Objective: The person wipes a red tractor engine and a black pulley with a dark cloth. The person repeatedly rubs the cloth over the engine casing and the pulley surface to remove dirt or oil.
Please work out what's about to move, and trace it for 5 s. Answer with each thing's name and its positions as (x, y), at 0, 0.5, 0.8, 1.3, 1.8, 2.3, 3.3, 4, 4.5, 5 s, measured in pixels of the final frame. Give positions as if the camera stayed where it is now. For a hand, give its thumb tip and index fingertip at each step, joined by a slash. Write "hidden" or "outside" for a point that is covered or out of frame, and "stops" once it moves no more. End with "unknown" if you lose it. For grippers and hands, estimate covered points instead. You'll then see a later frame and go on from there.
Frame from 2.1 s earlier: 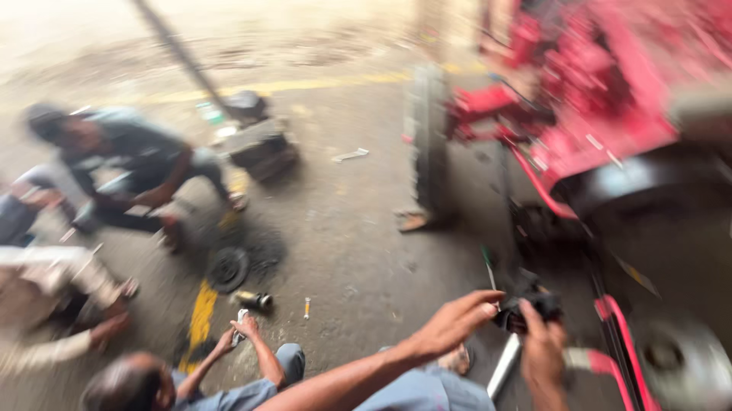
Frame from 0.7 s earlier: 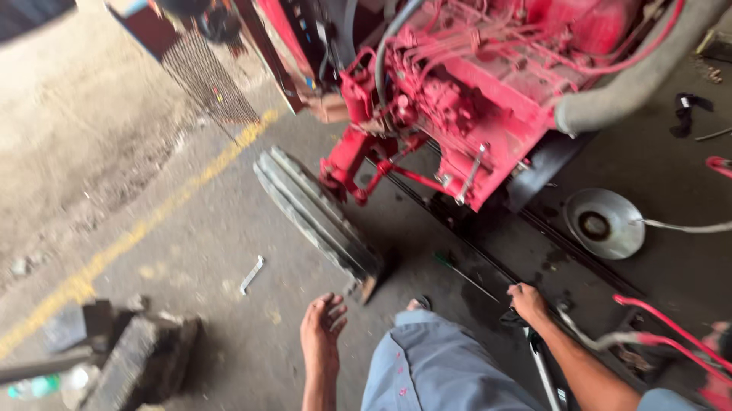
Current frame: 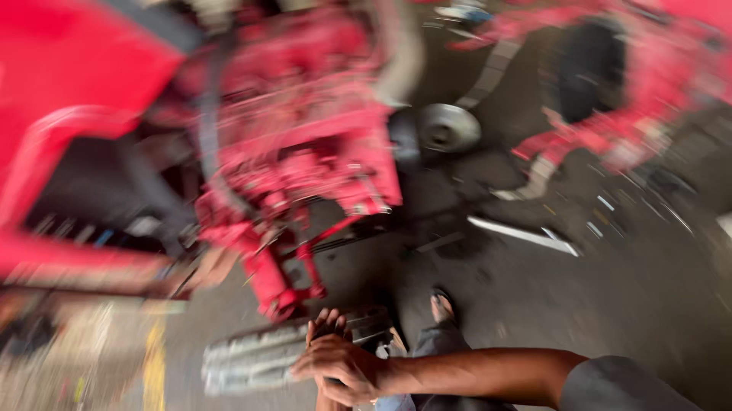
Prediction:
dark cloth: (329, 335) (479, 347) (466, 341) (498, 313) (532, 312) (542, 304) (415, 185) (420, 188) stops
left hand: (307, 326)/(324, 310) (483, 362)/(478, 346) (437, 322)/(441, 318) (482, 299)/(491, 293) (517, 298)/(509, 294) (498, 302)/(498, 289) (410, 170)/(408, 173) (415, 175)/(412, 174) stops
right hand: (326, 381)/(301, 373) (490, 338)/(481, 317) (519, 341)/(505, 327) (509, 316)/(496, 305) (541, 309)/(531, 298) (548, 286)/(542, 272) (432, 177)/(433, 176) (445, 172)/(443, 173) (428, 172)/(428, 171) (429, 173)/(427, 175)

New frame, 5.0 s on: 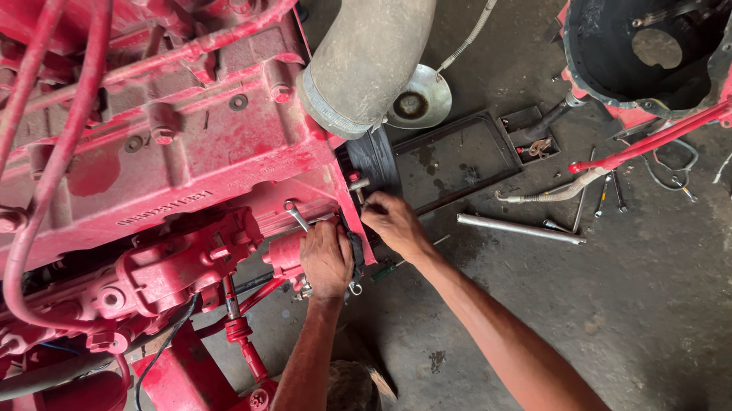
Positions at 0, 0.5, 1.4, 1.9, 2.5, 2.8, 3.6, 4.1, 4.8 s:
left hand: (340, 229)/(337, 226) (339, 230)/(334, 230) (332, 235)/(327, 232) (332, 240)/(328, 238) (335, 236)/(331, 234) (333, 236)/(329, 234) (333, 235)/(328, 234) (332, 242)/(327, 235) (330, 234)/(324, 235)
right hand: (367, 213)/(365, 215) (371, 208)/(374, 207) (391, 263)/(396, 262) (369, 187)/(371, 183) (333, 147)/(326, 126) (339, 146)/(336, 119) (332, 130)/(337, 138) (351, 1)/outside (435, 225)/(441, 229)

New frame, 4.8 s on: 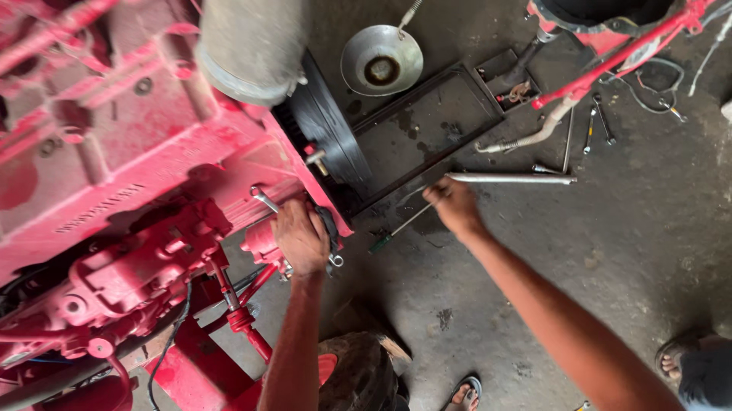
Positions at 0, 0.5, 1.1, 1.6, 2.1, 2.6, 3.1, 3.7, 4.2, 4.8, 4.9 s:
dark cloth: (328, 226) (328, 230) (399, 290) (361, 212) (387, 196) (372, 221) (362, 210) (360, 204) (360, 198) (377, 185) (353, 192)
left hand: (312, 208)/(306, 210) (313, 208)/(309, 213) (368, 290)/(371, 279) (307, 210)/(299, 192) (313, 212)/(308, 189) (321, 216)/(315, 192) (320, 216)/(311, 190) stops
right hand: (422, 191)/(429, 194) (421, 294)/(418, 292) (406, 286)/(392, 273) (361, 216)/(371, 200) (393, 185)/(398, 175) (378, 224)/(369, 216) (363, 217)/(357, 207) (365, 204)/(363, 190) (363, 193)/(365, 183) (376, 185)/(382, 178) (360, 197)/(364, 188)

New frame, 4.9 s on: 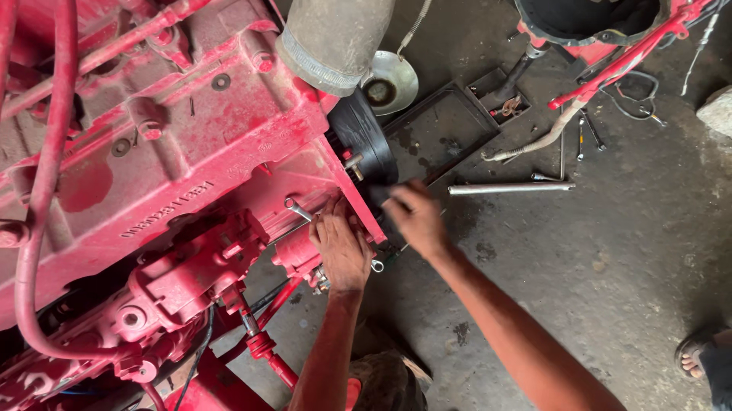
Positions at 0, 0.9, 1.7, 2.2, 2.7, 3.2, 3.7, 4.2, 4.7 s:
dark cloth: (383, 199) (392, 193) (407, 222) (402, 224) (396, 215) (405, 209) (403, 189) (412, 206) (409, 188)
left hand: (352, 224)/(341, 198) (365, 221)/(353, 194) (360, 217)/(350, 195) (364, 214)/(353, 192) (367, 213)/(357, 194) (368, 214)/(358, 193) (366, 218)/(356, 195) stops
right hand: (390, 203)/(394, 194) (395, 206)/(390, 193) (411, 227)/(407, 220) (403, 223)/(398, 215) (396, 225)/(392, 214) (409, 210)/(409, 199) (398, 203)/(394, 193) (420, 207)/(415, 197) (406, 199)/(407, 186)

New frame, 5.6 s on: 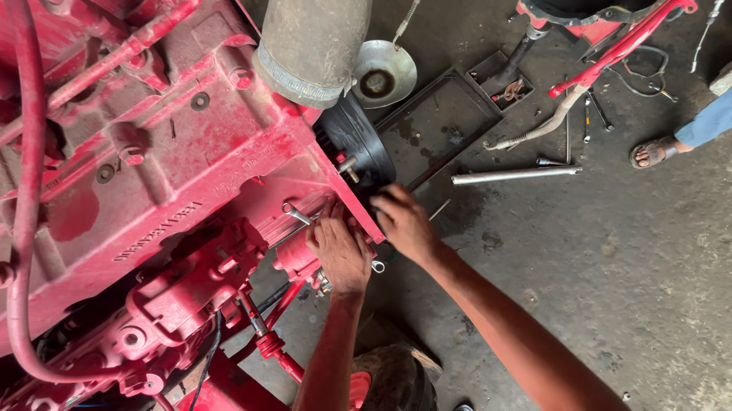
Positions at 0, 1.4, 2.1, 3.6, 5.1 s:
dark cloth: (377, 205) (397, 225) (378, 219) (397, 212) (408, 231)
left hand: (353, 224)/(339, 199) (355, 232)/(336, 205) (349, 239)/(328, 212) (368, 230)/(353, 209) (372, 232)/(356, 208)
right hand: (380, 212)/(377, 200) (393, 233)/(390, 228) (381, 228)/(378, 217) (408, 215)/(407, 200) (411, 237)/(406, 233)

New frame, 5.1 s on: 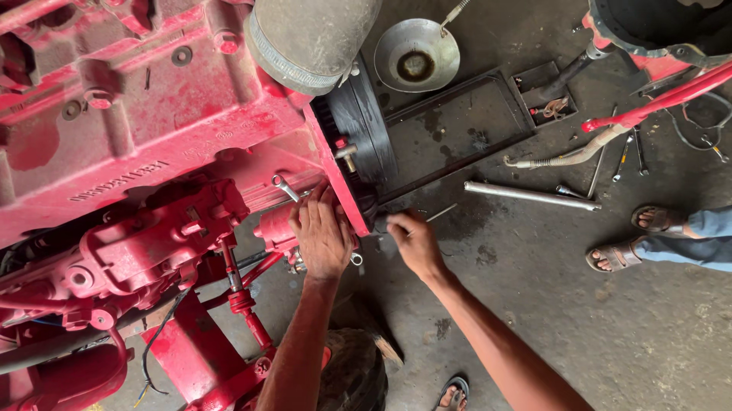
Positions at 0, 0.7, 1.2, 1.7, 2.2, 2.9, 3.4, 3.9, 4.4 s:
dark cloth: (383, 219) (379, 205) (383, 236) (381, 216) (357, 181) (378, 202) (359, 196) (375, 211) (382, 207)
right hand: (385, 226)/(381, 221) (385, 206)/(384, 191) (377, 214)/(377, 206) (386, 201)/(386, 191) (360, 195)/(357, 182) (394, 221)/(389, 219) (363, 207)/(358, 194) (374, 216)/(376, 208) (381, 222)/(379, 216)

